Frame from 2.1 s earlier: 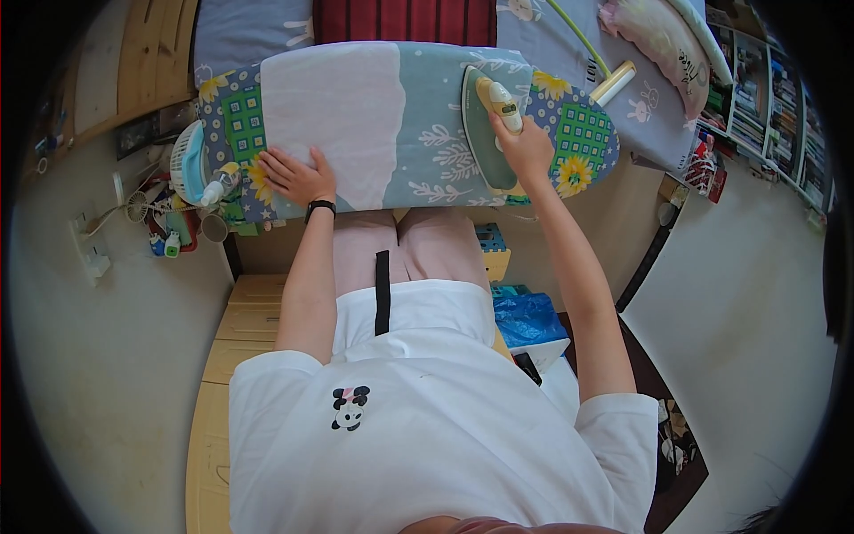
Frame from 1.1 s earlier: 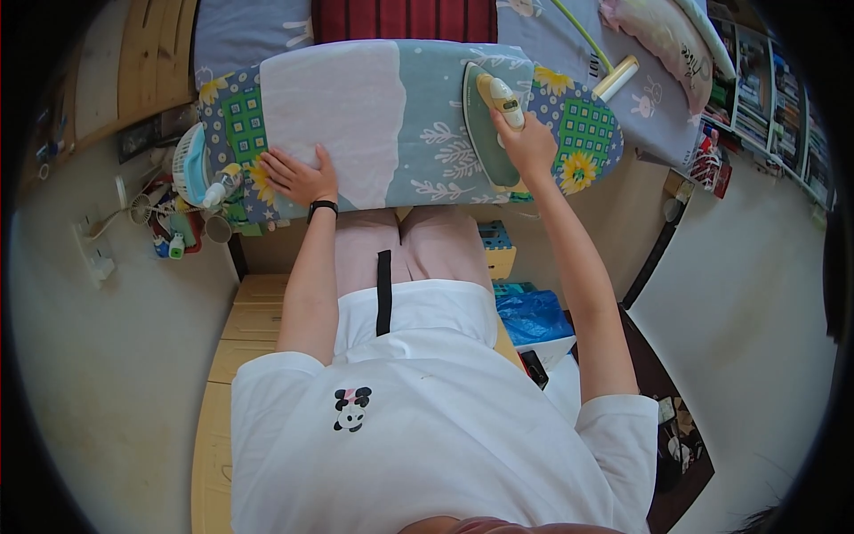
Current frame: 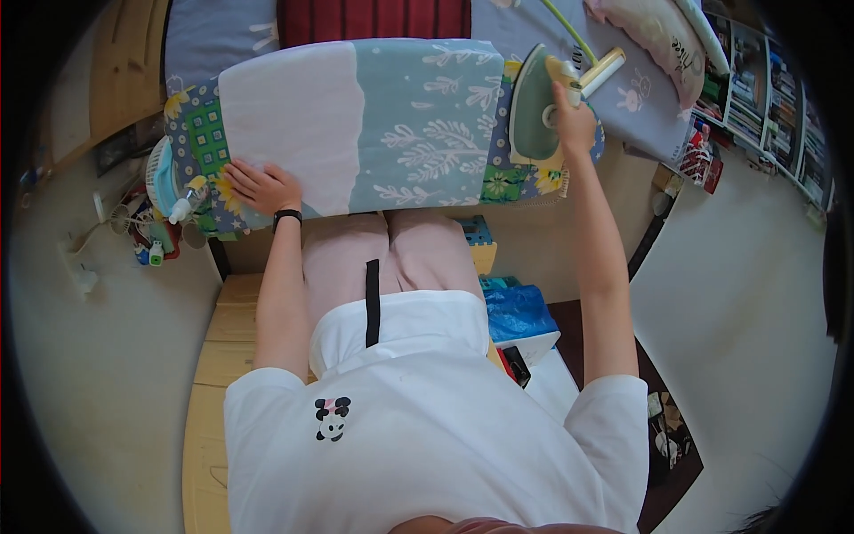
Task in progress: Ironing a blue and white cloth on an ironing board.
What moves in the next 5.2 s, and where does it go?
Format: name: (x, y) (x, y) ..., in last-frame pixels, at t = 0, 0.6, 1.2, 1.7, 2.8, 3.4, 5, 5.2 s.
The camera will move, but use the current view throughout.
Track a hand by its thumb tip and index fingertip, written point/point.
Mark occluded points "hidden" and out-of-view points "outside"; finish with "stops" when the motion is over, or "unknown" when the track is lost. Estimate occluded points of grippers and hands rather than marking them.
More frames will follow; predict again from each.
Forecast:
green and cream electric iron: (547, 103) (476, 136) (451, 124) (539, 135) (542, 139) (543, 147) stops
small white spray bottle: (187, 203) (187, 203) (187, 203) (187, 203) (187, 203) (269, 188) (464, 135) (461, 132)
left hand: (266, 162)/(233, 160) (263, 164)/(230, 162) (263, 164)/(231, 162) (265, 163)/(233, 160) (242, 178)/(200, 205) (300, 186)/(266, 181) (316, 166)/(242, 178) (316, 166)/(243, 177)
right hand: (552, 87)/(559, 107) (477, 132)/(488, 141) (446, 127)/(476, 136) (548, 119)/(547, 130) (554, 125)/(549, 138) (481, 191)/(510, 157) (451, 141)/(466, 113) (448, 138)/(458, 113)

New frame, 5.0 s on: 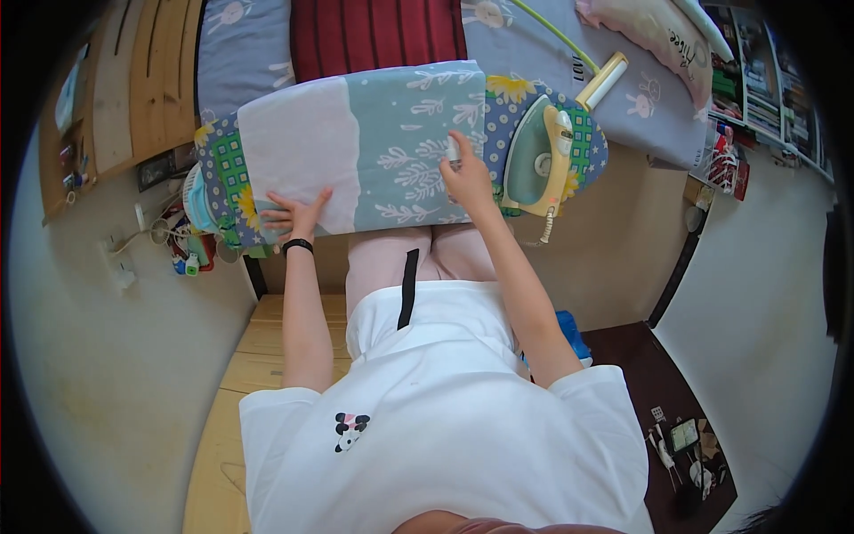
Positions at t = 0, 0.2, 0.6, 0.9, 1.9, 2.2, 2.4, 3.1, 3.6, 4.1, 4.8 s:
small white spray bottle: (454, 151) (453, 149) (470, 148) (469, 149) (463, 148) (438, 152) (428, 155) (441, 202) (415, 205) (267, 176) (221, 187)
right hand: (446, 159)/(458, 131) (445, 157)/(454, 132) (462, 153)/(474, 133) (459, 156)/(470, 133) (448, 154)/(460, 132) (425, 161)/(433, 137) (418, 169)/(426, 139) (397, 195)/(403, 172) (371, 199)/(384, 170) (377, 194)/(380, 169) (396, 193)/(394, 183)

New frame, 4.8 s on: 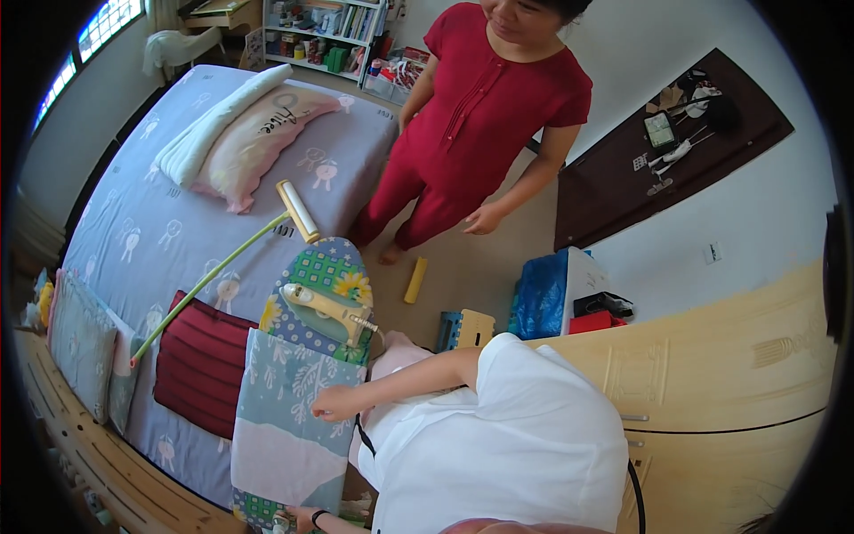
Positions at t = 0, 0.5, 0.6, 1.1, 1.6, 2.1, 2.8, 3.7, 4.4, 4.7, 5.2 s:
green and cream electric iron: (326, 312) (326, 312) (326, 312) (326, 312) (326, 312) (326, 312) (323, 303) (299, 370) stops
left hand: (281, 499)/(287, 517) (304, 459)/(291, 483) (304, 458)/(291, 484) unknown
right hand: (325, 418)/(319, 417) (327, 420)/(321, 418) (328, 420)/(322, 418) (330, 419)/(326, 418) (331, 417)/(326, 416) (334, 416)/(330, 413) (318, 303)/(317, 273) (305, 383)/(299, 362) (298, 379)/(298, 358) stops

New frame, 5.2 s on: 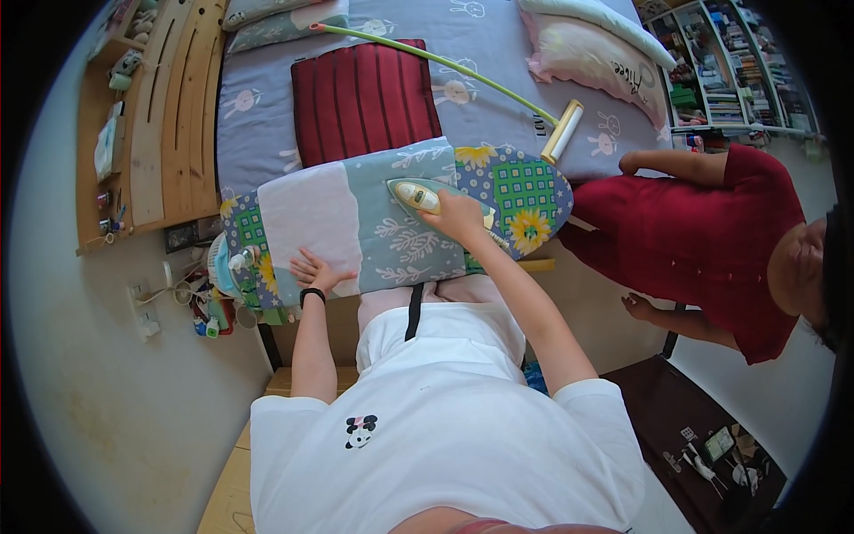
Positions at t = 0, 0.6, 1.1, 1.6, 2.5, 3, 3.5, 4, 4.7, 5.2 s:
green and cream electric iron: (431, 203) (430, 202) (431, 202) (432, 202) (433, 201) (511, 192) (431, 221) (428, 204) (511, 202) (433, 216)
right hand: (422, 215)/(443, 204) (422, 215)/(443, 204) (422, 215)/(443, 204) (422, 215)/(442, 204) (427, 211)/(448, 201) (504, 185)/(523, 189) (425, 237)/(444, 221) (422, 219)/(443, 209) (510, 195)/(526, 202) (429, 229)/(452, 220)

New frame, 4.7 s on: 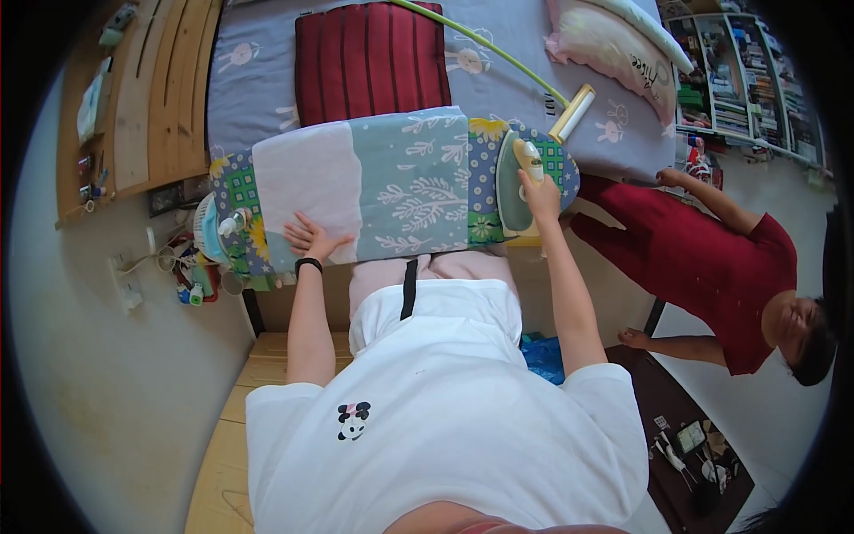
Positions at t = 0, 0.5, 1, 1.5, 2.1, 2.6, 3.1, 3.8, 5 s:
green and cream electric iron: (520, 179) (442, 186) (481, 174) (519, 194) (512, 189) (517, 194) stops
iron power cord with plug: (128, 271) (128, 271) (128, 271) (128, 271) (128, 271) (128, 271) (126, 272) (126, 271) (209, 299)
right hand: (520, 172)/(534, 181) (436, 199)/(459, 192) (475, 176)/(497, 179) (531, 174)/(530, 188) (508, 217)/(527, 207) (478, 258)/(488, 248) (469, 254)/(475, 246) (465, 272)/(468, 267) (420, 269)/(421, 260)

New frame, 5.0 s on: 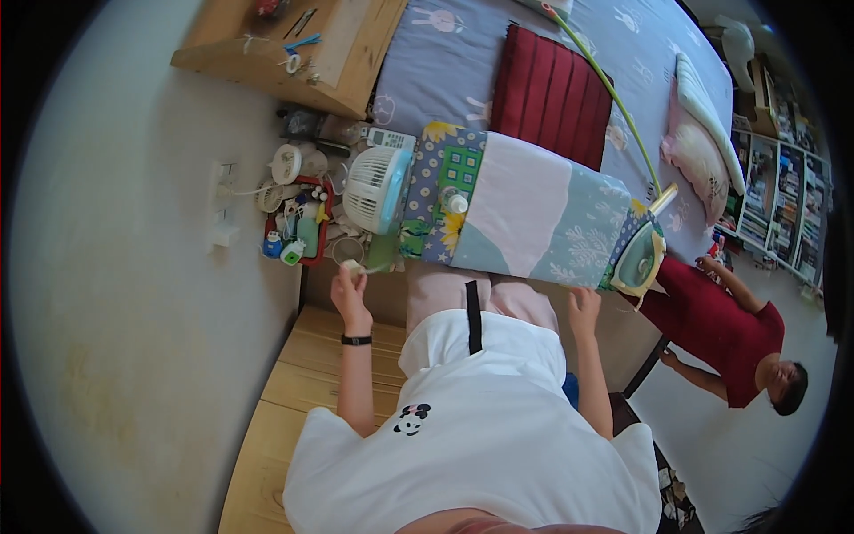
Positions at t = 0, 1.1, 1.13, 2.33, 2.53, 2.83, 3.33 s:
iron power cord with plug: (355, 268) (518, 345) (527, 343) (569, 232) (527, 218) (506, 210) (535, 220)
left hand: (340, 267)/(349, 268) (427, 313)/(436, 340) (402, 335)/(414, 358) (601, 189)/(593, 184) (531, 159)/(524, 153) (505, 183)/(501, 159) (434, 293)/(435, 290)
right hand: (571, 298)/(572, 291) (547, 333)/(547, 329) (549, 336)/(549, 332) (656, 252)/(660, 240) (603, 296)/(602, 289) (542, 342)/(541, 338) (556, 334)/(554, 329)

